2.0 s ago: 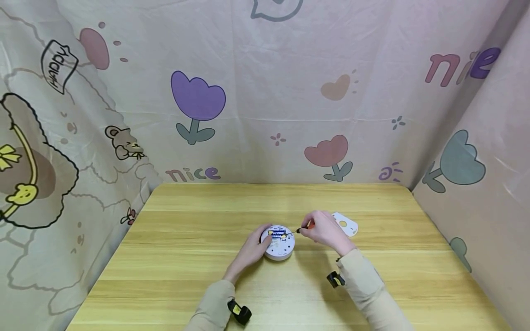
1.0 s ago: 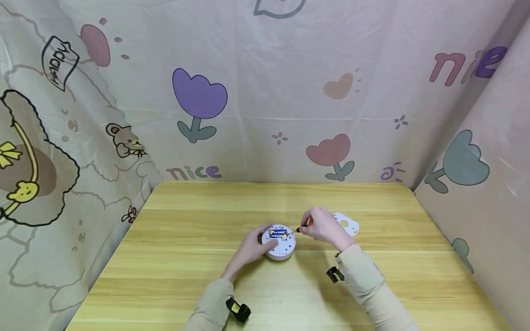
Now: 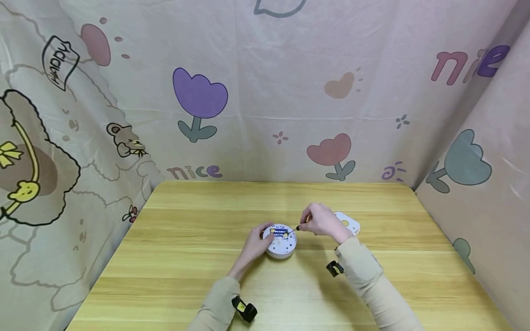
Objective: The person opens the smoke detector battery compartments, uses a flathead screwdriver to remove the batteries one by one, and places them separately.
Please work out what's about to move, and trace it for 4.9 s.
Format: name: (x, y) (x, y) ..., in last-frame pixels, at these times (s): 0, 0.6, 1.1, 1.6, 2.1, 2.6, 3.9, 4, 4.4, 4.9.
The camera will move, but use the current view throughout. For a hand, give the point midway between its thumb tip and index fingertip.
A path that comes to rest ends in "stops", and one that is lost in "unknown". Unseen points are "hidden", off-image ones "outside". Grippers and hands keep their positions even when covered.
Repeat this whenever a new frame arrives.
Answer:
orange and black screwdriver: (301, 226) (305, 226) (309, 230) (302, 227) (301, 225) (307, 226) (311, 228) stops
right hand: (296, 230) (301, 230) (306, 233) (298, 231) (296, 229) (303, 228) (308, 230) (309, 231) stops

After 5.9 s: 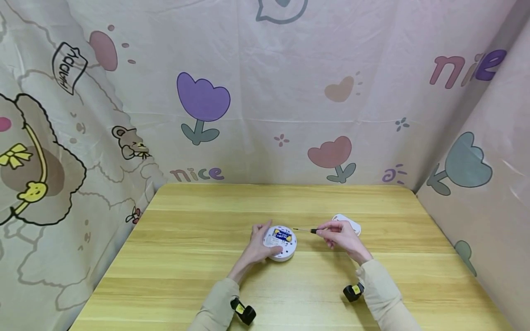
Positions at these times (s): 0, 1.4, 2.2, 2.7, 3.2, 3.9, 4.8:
blue and yellow battery: (283, 234) (289, 238) (289, 241) (288, 245) stops

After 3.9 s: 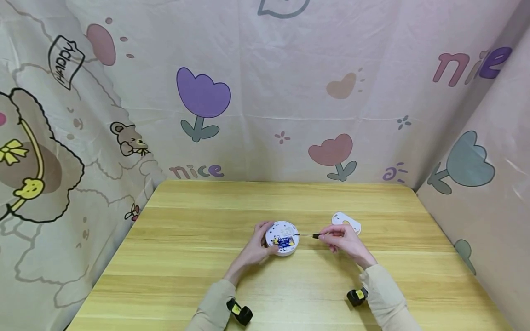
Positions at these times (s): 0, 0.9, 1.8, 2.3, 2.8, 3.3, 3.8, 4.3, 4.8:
orange and black screwdriver: (318, 236) (315, 238) (307, 236) (302, 234) (303, 235) (303, 236) (307, 234) (312, 234) (315, 235)
right hand: (316, 241) (311, 243) (301, 240) (297, 237) (300, 238) (299, 239) (303, 237) (308, 237) (312, 238)

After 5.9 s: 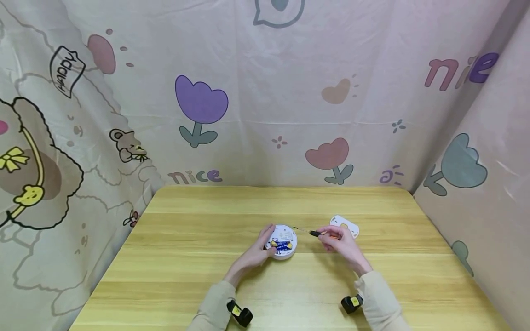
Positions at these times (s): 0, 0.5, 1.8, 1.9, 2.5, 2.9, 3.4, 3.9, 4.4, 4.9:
right hand: (314, 238) (316, 236) (315, 244) (315, 245) (313, 247) (313, 246) (302, 243) (290, 250) (286, 251) (285, 251)

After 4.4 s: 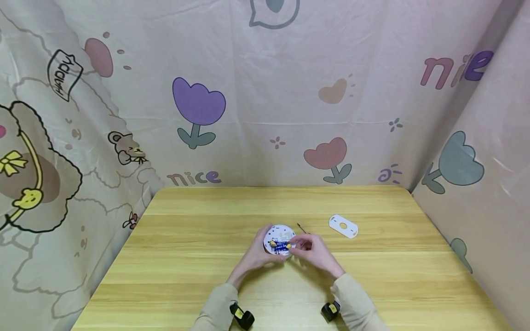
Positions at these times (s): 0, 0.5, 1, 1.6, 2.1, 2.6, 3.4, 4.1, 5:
blue and yellow battery: (282, 247) (282, 247) (283, 247) (284, 247) (288, 244) (296, 237) (308, 229) (317, 230) (320, 235)
right hand: (285, 251) (284, 251) (284, 251) (285, 252) (290, 248) (298, 242) (310, 234) (317, 235) (321, 239)

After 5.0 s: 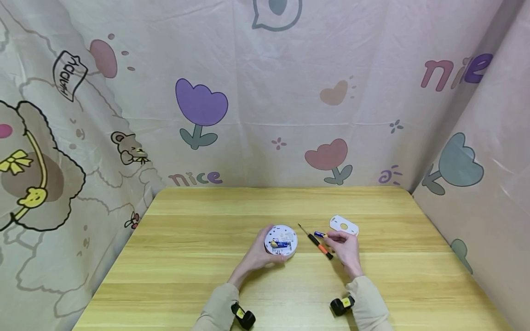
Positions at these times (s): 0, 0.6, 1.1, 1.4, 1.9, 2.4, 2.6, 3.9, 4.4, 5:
right hand: (322, 239) (323, 243) (323, 244) (323, 245) (323, 244) (321, 239) (317, 237) (284, 247) (281, 248) (277, 249)

